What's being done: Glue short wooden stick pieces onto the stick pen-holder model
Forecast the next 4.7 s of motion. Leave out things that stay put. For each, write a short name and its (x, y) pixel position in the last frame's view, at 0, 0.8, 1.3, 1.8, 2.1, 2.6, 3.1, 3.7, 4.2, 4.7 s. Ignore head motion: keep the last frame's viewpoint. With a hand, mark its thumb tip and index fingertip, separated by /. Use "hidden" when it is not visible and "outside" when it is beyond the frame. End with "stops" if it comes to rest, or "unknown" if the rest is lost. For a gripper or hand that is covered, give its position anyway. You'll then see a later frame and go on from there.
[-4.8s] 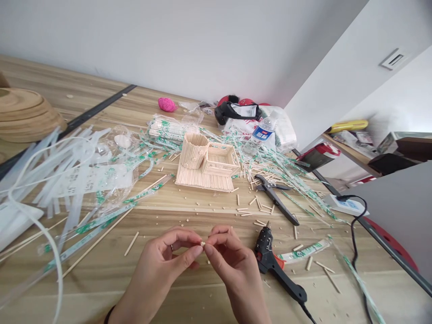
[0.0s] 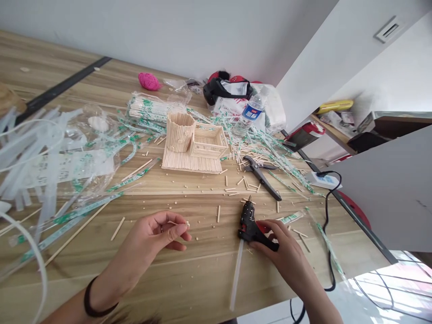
small cluster of glued wooden bits: (188, 224) (191, 230) (194, 234) (195, 236) (196, 237) (197, 237) stops
tiny wooden stick piece: (213, 227) (213, 227) (212, 226) (211, 227) (209, 230) (200, 238) hidden hidden hidden hidden
left hand: (188, 223)/(186, 228) (193, 228)/(191, 231) (195, 231)/(193, 234) (196, 234)/(194, 238) (197, 233)/(195, 238) (195, 236)/(197, 242) (195, 239)/(197, 244) stops
right hand: (255, 238)/(257, 225) (220, 227)/(213, 228) (219, 227)/(214, 231) (218, 226)/(211, 230) (215, 231)/(211, 235) (203, 239)/(202, 242) (203, 239)/(201, 243) (201, 240)/(199, 241) (206, 241)/(202, 240) (203, 241)/(202, 246)

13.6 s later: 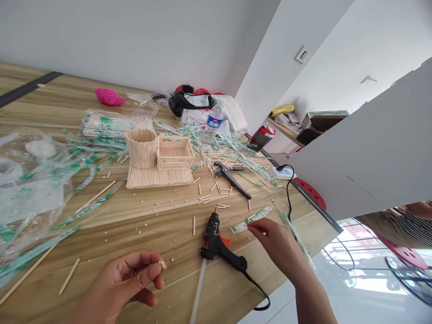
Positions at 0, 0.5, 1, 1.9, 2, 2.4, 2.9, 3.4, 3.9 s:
tiny wooden stick piece: hidden hidden (191, 215) (168, 271) (168, 271) (168, 270) (166, 269) (166, 267) hidden
right hand: (251, 224)/(246, 229) (201, 201)/(200, 204) (194, 215)/(192, 220) (169, 270)/(165, 273) (170, 269)/(165, 274) (169, 270)/(166, 278) (169, 267)/(164, 275) (168, 268)/(164, 271) (167, 268)/(165, 282)

